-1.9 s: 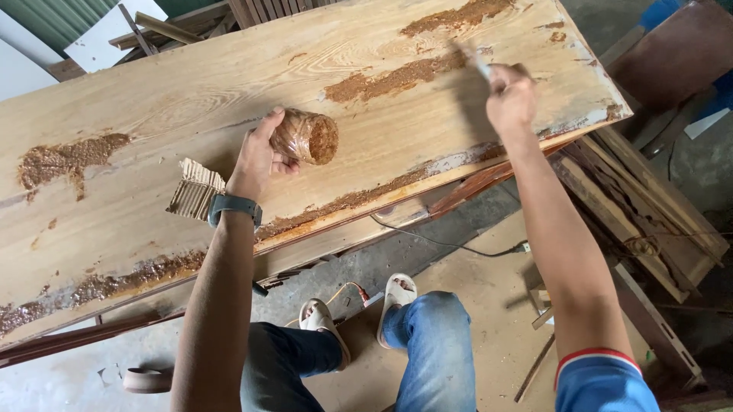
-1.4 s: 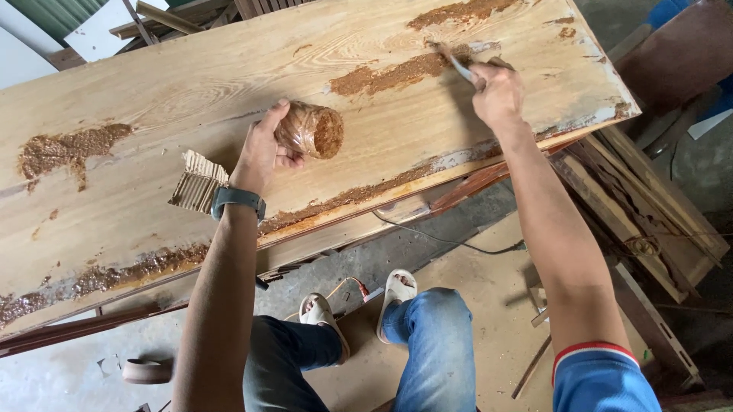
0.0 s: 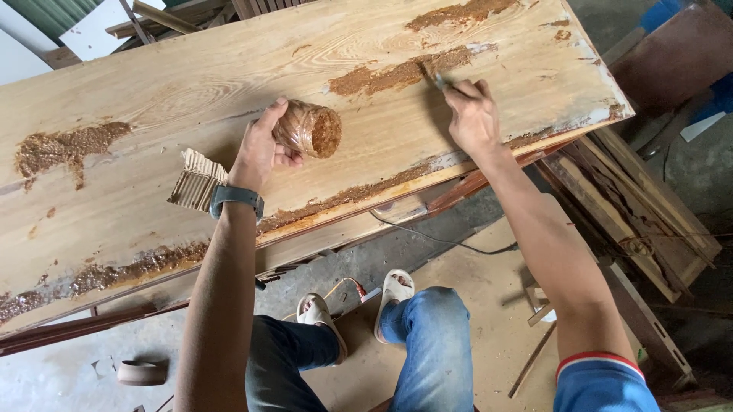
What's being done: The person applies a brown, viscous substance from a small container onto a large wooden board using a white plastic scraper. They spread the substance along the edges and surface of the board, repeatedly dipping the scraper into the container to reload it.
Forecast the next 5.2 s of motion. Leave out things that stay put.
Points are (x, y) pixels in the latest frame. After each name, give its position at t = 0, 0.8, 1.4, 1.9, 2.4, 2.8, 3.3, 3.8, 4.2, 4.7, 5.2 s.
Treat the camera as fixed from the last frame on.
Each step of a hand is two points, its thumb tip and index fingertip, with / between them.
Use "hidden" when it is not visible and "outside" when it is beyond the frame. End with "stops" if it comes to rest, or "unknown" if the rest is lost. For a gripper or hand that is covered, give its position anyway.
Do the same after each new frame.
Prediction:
small clear plastic jar of brown paste: (309, 128) (310, 127) (310, 129) (309, 127) (308, 126) (311, 123) (268, 99) (217, 234) (242, 324) (227, 342) (227, 331)
white plastic scraper: (439, 81) (430, 71) (383, 86) (407, 80) (411, 62) (416, 61) (373, 94) (380, 93) (296, 137) (530, 54) (522, 4)
left hand: (288, 91)/(297, 118) (283, 97)/(305, 115) (288, 92)/(299, 120) (278, 97)/(303, 109) (280, 96)/(304, 114) (280, 96)/(306, 116) (219, 97)/(265, 103) (141, 236)/(204, 202) (202, 327)/(230, 312) (196, 340)/(234, 313) (226, 303)/(243, 339)
right hand: (450, 98)/(439, 95) (441, 89)/(433, 76) (389, 104)/(385, 111) (417, 82)/(412, 82) (431, 71)/(427, 66) (434, 80)/(418, 53) (408, 137)/(373, 91) (392, 120)/(381, 93) (335, 169)/(308, 144) (538, 62)/(541, 65) (527, 14)/(520, 27)

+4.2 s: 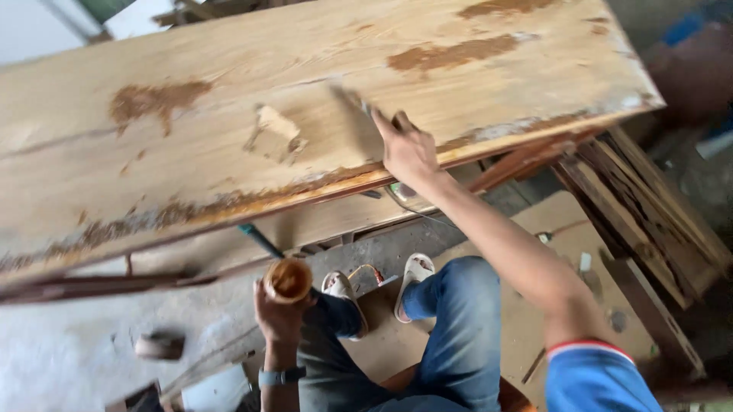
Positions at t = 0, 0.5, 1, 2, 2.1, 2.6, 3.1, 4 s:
small clear plastic jar of brown paste: (287, 282) (276, 294) (263, 297) (415, 151) (453, 134) (468, 132) (454, 127) (445, 84)
white plastic scraper: (362, 105) (567, 50) (562, 6) (583, 153) (567, 170) (521, 140) (497, 152) (450, 123)
left hand: (254, 279)/(277, 270) (250, 289)/(282, 270) (262, 272)/(277, 305) (388, 132)/(400, 131) (424, 108)/(432, 116) (457, 103)/(468, 100) (436, 106)/(450, 88) (419, 73)/(404, 42)
right hand: (392, 137)/(371, 112) (575, 57)/(578, 61) (565, 14)/(558, 27) (611, 164)/(607, 152) (590, 178)/(587, 165) (529, 154)/(525, 164) (508, 162)/(501, 168) (456, 140)/(456, 136)

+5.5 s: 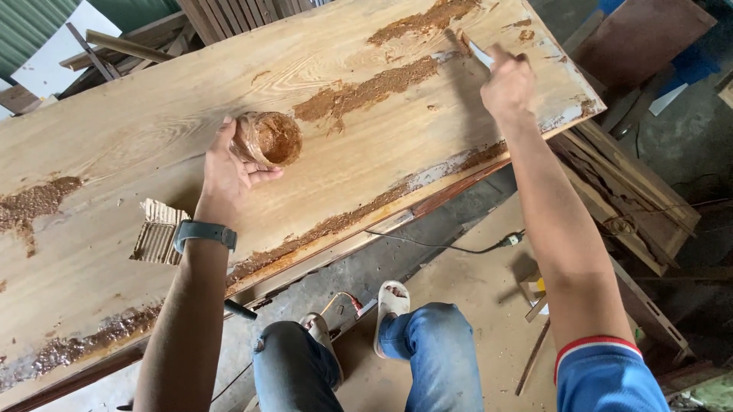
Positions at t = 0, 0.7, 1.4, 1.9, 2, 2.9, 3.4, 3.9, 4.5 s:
white plastic scraper: (479, 54) (473, 70) (468, 58) (438, 67) (467, 62) (441, 70) (481, 47) stops
right hand: (501, 74)/(490, 51) (493, 108)/(479, 100) (493, 96)/(475, 62) (474, 92)/(452, 72) (486, 87)/(467, 66) (464, 88)/(448, 72) (504, 85)/(491, 51) (500, 87)/(486, 67) (503, 71)/(486, 55)

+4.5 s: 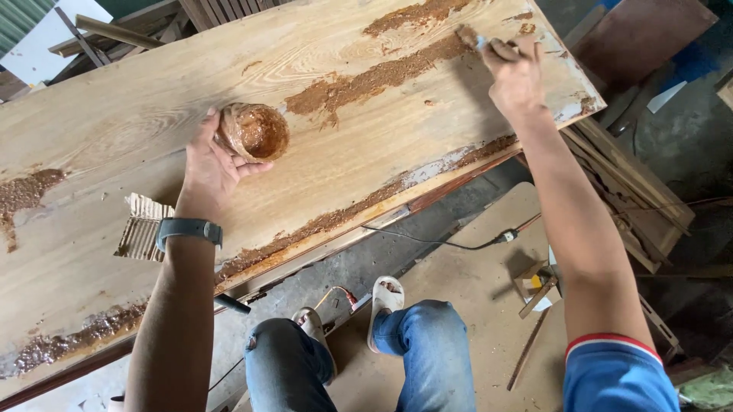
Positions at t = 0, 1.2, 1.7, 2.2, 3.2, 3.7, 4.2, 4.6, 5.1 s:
small clear plastic jar of brown paste: (254, 133) (253, 128) (254, 129) (258, 131) (329, 311) (338, 311) (349, 299) (341, 300) (270, 314)
white plastic scraper: (480, 44) (447, 72) (453, 66) (473, 95) (439, 70) (379, 75) (349, 104) (315, 153) (260, 220)
left hand: (212, 107)/(238, 111) (208, 106)/(238, 107) (211, 107)/(243, 113) (215, 107)/(247, 116) (301, 288)/(330, 279) (306, 290)/(334, 276) (320, 281)/(338, 266) (311, 283)/(331, 270) (225, 315)/(249, 290)
right hand: (504, 66)/(487, 48) (475, 110)/(458, 81) (480, 108)/(464, 77) (484, 115)/(469, 97) (452, 82)/(440, 66) (402, 98)/(385, 80) (373, 135)/(357, 117) (336, 169)/(305, 155) (289, 234)/(264, 231)

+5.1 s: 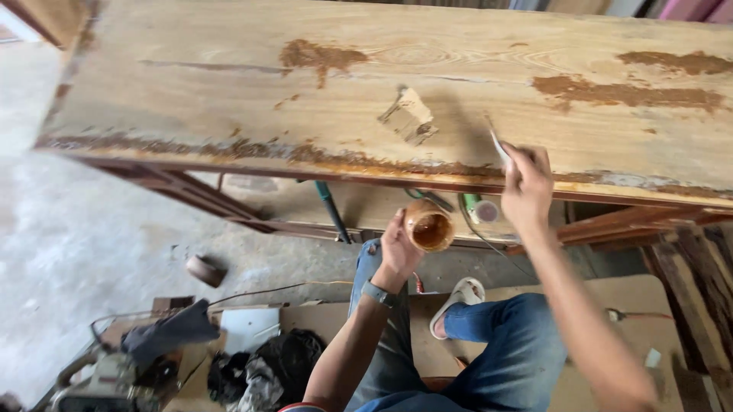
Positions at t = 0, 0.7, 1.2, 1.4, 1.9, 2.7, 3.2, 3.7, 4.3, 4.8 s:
small clear plastic jar of brown paste: (428, 227) (342, 246) (285, 244) (275, 236) (280, 236) (315, 231) (429, 224) (531, 235) (523, 235) (408, 221)
white plastic scraper: (498, 144) (377, 265) (294, 274) (303, 261) (316, 250) (356, 247) (471, 243) (578, 261) (636, 267) (539, 209)
left hand: (401, 208)/(421, 202) (302, 241)/(315, 226) (249, 242)/(264, 223) (237, 237)/(250, 216) (237, 246)/(242, 190) (288, 237)/(293, 215) (404, 219)/(422, 214) (507, 223)/(518, 226) (495, 223)/(511, 225) (387, 209)/(399, 215)
right hand: (510, 165)/(498, 152) (393, 275)/(400, 274) (300, 277)/(320, 281) (310, 265)/(328, 275) (323, 253)/(337, 268) (367, 252)/(369, 264) (482, 255)/(479, 264) (592, 282)/(580, 277) (643, 288)/(644, 277) (559, 225)/(550, 211)

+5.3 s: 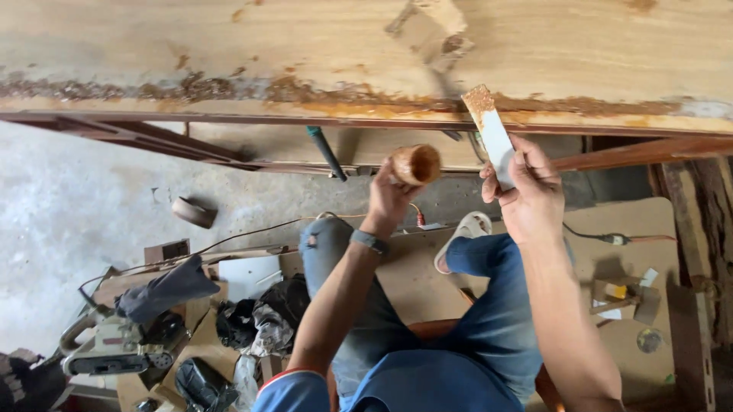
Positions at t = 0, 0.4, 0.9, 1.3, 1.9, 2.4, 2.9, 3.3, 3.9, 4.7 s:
small clear plastic jar of brown paste: (415, 166) (422, 168) (433, 176) (429, 176) (430, 177) (426, 176) (427, 177) (424, 174) (396, 163) hidden
white plastic scraper: (491, 135) (564, 166) (517, 189) (551, 185) (507, 176) (504, 167) (501, 164) (509, 163) (334, 138) (259, 103)
left hand: (385, 156)/(398, 159) (392, 153)/(410, 158) (405, 160)/(420, 166) (403, 162)/(413, 167) (405, 162)/(413, 165) (405, 161)/(413, 167) (404, 161)/(413, 166) (399, 159)/(412, 164) (379, 150)/(396, 154) (387, 143)/(400, 143)
right hand: (520, 155)/(508, 136) (566, 190)/(571, 172) (512, 205)/(518, 200) (536, 191)/(543, 182) (501, 188)/(497, 188) (502, 181)/(495, 182) (498, 179)/(490, 182) (500, 181)/(496, 181) (359, 154)/(348, 145) (300, 122)/(271, 106)

